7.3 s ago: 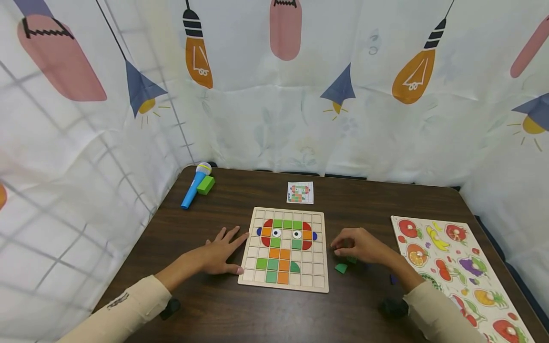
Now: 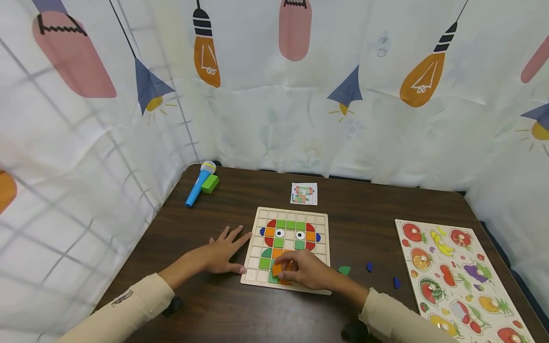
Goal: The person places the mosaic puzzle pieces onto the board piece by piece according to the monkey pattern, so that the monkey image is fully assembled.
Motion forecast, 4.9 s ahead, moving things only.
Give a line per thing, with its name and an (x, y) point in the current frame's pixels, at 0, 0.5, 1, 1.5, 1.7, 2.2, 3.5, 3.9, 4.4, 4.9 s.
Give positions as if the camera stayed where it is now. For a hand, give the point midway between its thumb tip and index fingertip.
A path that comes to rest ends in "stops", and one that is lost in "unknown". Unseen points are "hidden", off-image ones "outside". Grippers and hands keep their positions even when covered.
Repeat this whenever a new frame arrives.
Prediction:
orange square tile: (278, 271) (265, 275) stops
green quarter-circle tile: (344, 271) (344, 271) (344, 271) (344, 271) (344, 271) (344, 271) (345, 273) (338, 264) (314, 257) (285, 257)
right hand: (268, 275) (253, 281) (253, 281) (259, 276) (275, 269) (323, 264) (336, 278) (326, 271) (302, 265) (271, 264)

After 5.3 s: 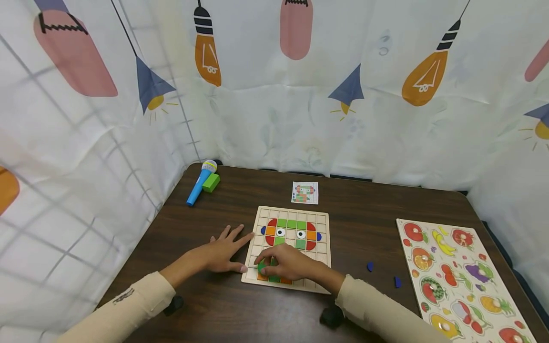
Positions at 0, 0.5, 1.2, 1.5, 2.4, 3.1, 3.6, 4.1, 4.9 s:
green quarter-circle tile: (262, 267) (255, 271) stops
right hand: (249, 272) (245, 276) (244, 280) (245, 279) (245, 276) (321, 262) (360, 269) stops

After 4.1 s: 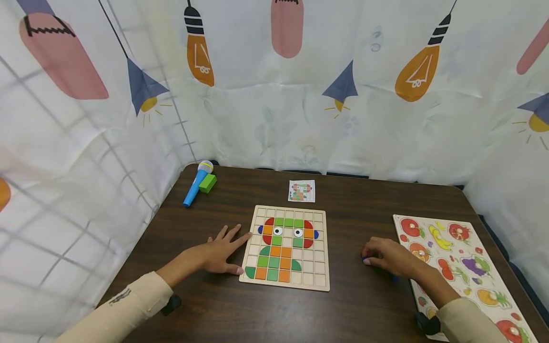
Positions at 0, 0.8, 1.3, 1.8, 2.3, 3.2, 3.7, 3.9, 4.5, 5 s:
blue half-circle tile: (367, 258) (366, 257) (347, 254) (292, 253) (256, 258) (251, 255) (250, 257) stops
right hand: (357, 264) (357, 262) (336, 257) (278, 262) (244, 263) (242, 259) (238, 263) (238, 261) (242, 262) (242, 264)

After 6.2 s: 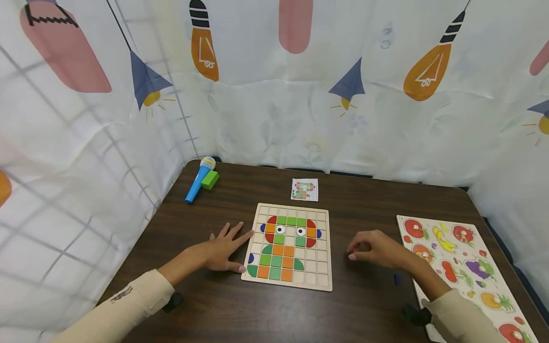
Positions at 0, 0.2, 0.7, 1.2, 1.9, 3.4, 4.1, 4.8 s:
blue half-circle tile: (398, 279) (398, 279) (397, 276) (396, 276) (395, 280) (270, 248) (255, 247) (254, 247)
right hand: (342, 259) (371, 267) (390, 279) (389, 282) (386, 286) (259, 251) (244, 246) (248, 249)

